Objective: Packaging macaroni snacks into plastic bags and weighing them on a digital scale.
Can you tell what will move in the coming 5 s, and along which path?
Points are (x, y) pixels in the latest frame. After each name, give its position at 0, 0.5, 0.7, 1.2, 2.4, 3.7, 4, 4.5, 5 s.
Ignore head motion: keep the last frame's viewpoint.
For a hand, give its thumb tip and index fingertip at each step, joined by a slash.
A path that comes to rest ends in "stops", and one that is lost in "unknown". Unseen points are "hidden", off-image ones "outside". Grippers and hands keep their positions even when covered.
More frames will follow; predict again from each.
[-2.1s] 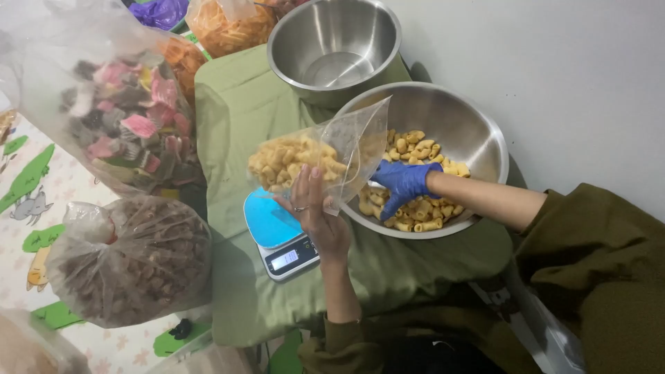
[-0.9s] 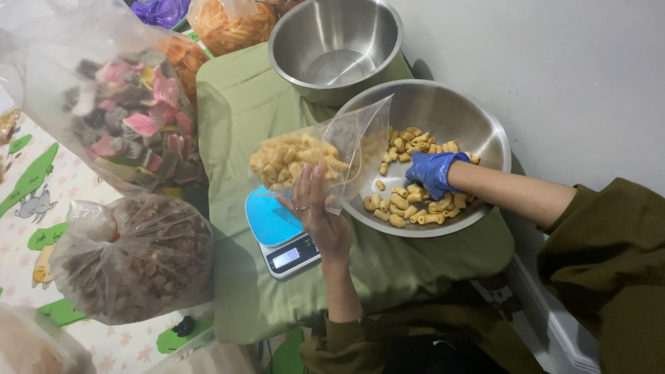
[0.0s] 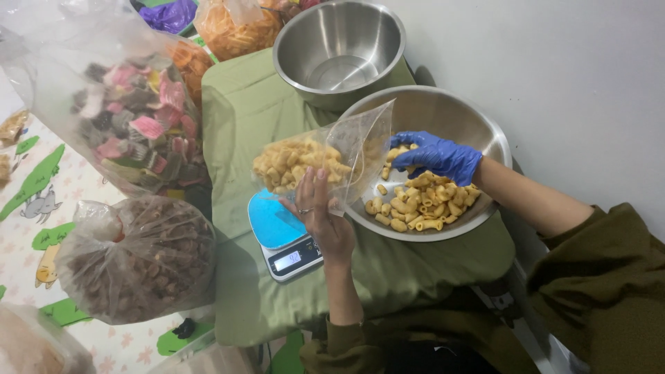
handful of yellow macaroni snacks: (407, 158) (415, 143) (416, 135) (425, 128) (426, 135) (431, 122) (425, 115) (409, 123) (389, 131)
left hand: (337, 199)/(324, 170) (337, 199)/(324, 169) (338, 198)/(325, 169) (337, 199)/(324, 169) (341, 198)/(328, 169) (355, 188)/(340, 164) stops
right hand: (392, 163)/(385, 146) (402, 131)/(400, 122) (406, 122)/(402, 118) (424, 104)/(417, 108) (430, 114)/(421, 103) (453, 98)/(436, 94) (447, 93)/(432, 90) (428, 94)/(415, 88) (409, 97)/(398, 99)

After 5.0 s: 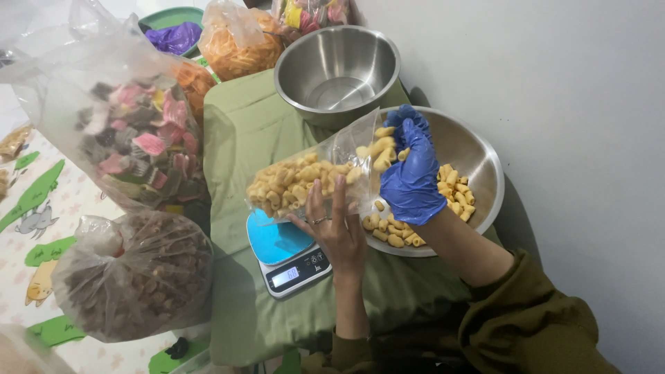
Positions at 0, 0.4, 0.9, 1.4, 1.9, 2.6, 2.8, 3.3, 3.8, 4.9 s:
handful of yellow macaroni snacks: (384, 150) (401, 146) hidden hidden hidden hidden hidden hidden hidden hidden
handful of yellow macaroni snacks: hidden hidden hidden hidden hidden (408, 171) (412, 157) (424, 136) (407, 134) hidden
right hand: (403, 117)/(393, 119) (417, 112)/(397, 103) (420, 127)/(398, 111) (396, 151)/(390, 142) (401, 204)/(388, 167) (391, 173)/(385, 161) (405, 141)/(397, 138) (424, 120)/(410, 115) (415, 119)/(415, 117) (402, 136)/(399, 129)

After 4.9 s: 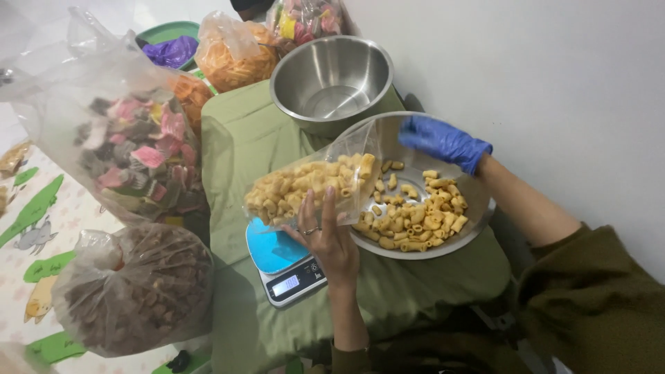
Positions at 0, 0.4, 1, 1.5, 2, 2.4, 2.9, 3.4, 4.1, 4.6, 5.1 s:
clear plastic bag of macaroni snacks: (315, 184) (315, 183) (315, 184) (315, 183) (315, 184) (316, 184) (316, 183) (317, 182) (316, 182) (311, 181) (296, 179)
handful of yellow macaroni snacks: hidden hidden hidden (411, 182) (417, 176) (421, 168) (420, 162) (402, 150) hidden hidden hidden
left hand: (343, 212)/(331, 189) (342, 212)/(331, 188) (343, 212)/(332, 189) (343, 212)/(331, 189) (343, 212)/(331, 188) (343, 212)/(331, 188) (343, 212)/(331, 187) (345, 213)/(333, 187) (348, 213)/(336, 189) (327, 213)/(315, 189) (282, 215)/(267, 190)
right hand: (397, 142)/(394, 135) (412, 232)/(408, 199) (432, 226)/(412, 215) (396, 185)/(388, 178) (414, 162)/(402, 152) (414, 147)/(403, 147) (428, 142)/(412, 141) (416, 124)/(419, 130) (376, 151)/(369, 127) (383, 115)/(355, 111) (366, 128)/(343, 119)

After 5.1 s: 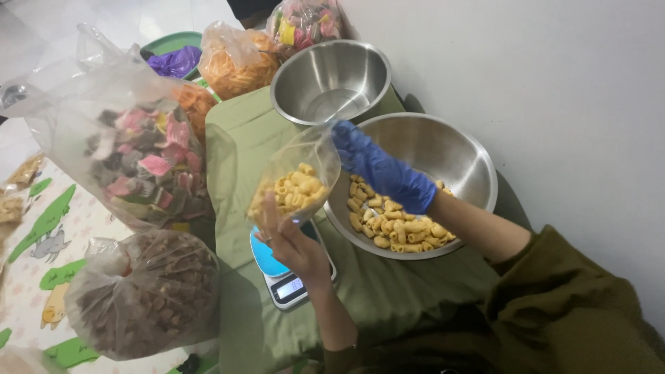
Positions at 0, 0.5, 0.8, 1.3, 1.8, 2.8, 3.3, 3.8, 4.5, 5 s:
clear plastic bag of macaroni snacks: (295, 184) (310, 194) (309, 194) (309, 195) (309, 195) (315, 195) stops
handful of yellow macaroni snacks: hidden hidden hidden hidden hidden hidden (397, 195) (424, 158) (420, 158) (410, 144)
left hand: (282, 220)/(267, 195) (308, 230)/(298, 206) (310, 232)/(296, 206) (306, 232)/(298, 207) (312, 232)/(300, 207) (323, 228)/(314, 201) (322, 228)/(313, 200) (327, 230)/(316, 201) (334, 228)/(322, 201) (341, 225)/(328, 199)
right hand: (363, 132)/(341, 123) (376, 197)/(374, 178) (371, 248)/(348, 232) (383, 206)/(375, 191) (405, 217)/(398, 186) (439, 244)/(410, 234) (386, 211)/(371, 182) (430, 136)/(409, 139) (428, 137)/(409, 135) (429, 121)/(416, 119)

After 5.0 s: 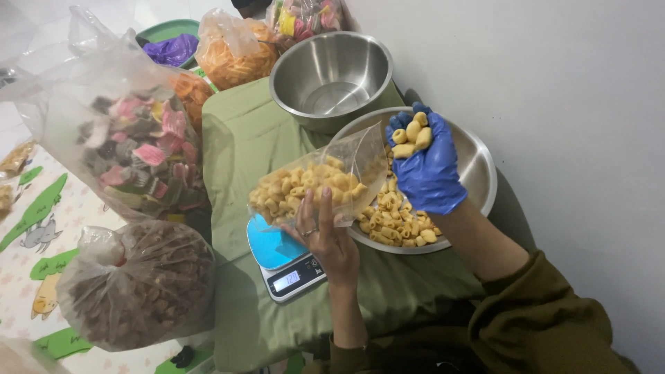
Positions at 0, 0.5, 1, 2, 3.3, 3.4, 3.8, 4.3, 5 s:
handful of yellow macaroni snacks: (412, 136) (373, 159) hidden hidden hidden hidden hidden hidden hidden
handful of yellow macaroni snacks: hidden hidden hidden hidden (414, 155) (417, 151) (414, 144) (419, 140) (378, 152)
right hand: (431, 113)/(418, 110) (406, 132)/(397, 112) (382, 179)/(380, 152) (432, 231)/(401, 190) (393, 155)/(387, 151) (398, 132)/(392, 136) (415, 102)/(402, 116) (441, 116)/(421, 106) (405, 127)/(396, 107)

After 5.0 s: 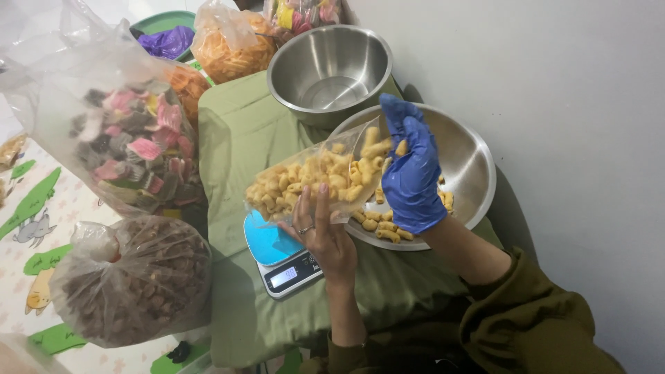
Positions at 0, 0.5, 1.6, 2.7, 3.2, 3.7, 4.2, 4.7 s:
handful of yellow macaroni snacks: hidden hidden hidden (397, 165) (412, 126) (385, 141) hidden hidden
left hand: (339, 214)/(325, 187) (334, 212)/(322, 187) (334, 210)/(324, 184) (334, 210)/(324, 183) (336, 209)/(325, 183) (336, 210)/(325, 183) (331, 211)/(328, 185) (321, 210)/(323, 184)
right hand: (404, 123)/(395, 102) (385, 119)/(385, 91) (413, 246)/(393, 229) (381, 151)/(380, 148) (432, 99)/(425, 114) (404, 116)/(385, 121) (375, 141)/(351, 112) (350, 170)/(347, 136)

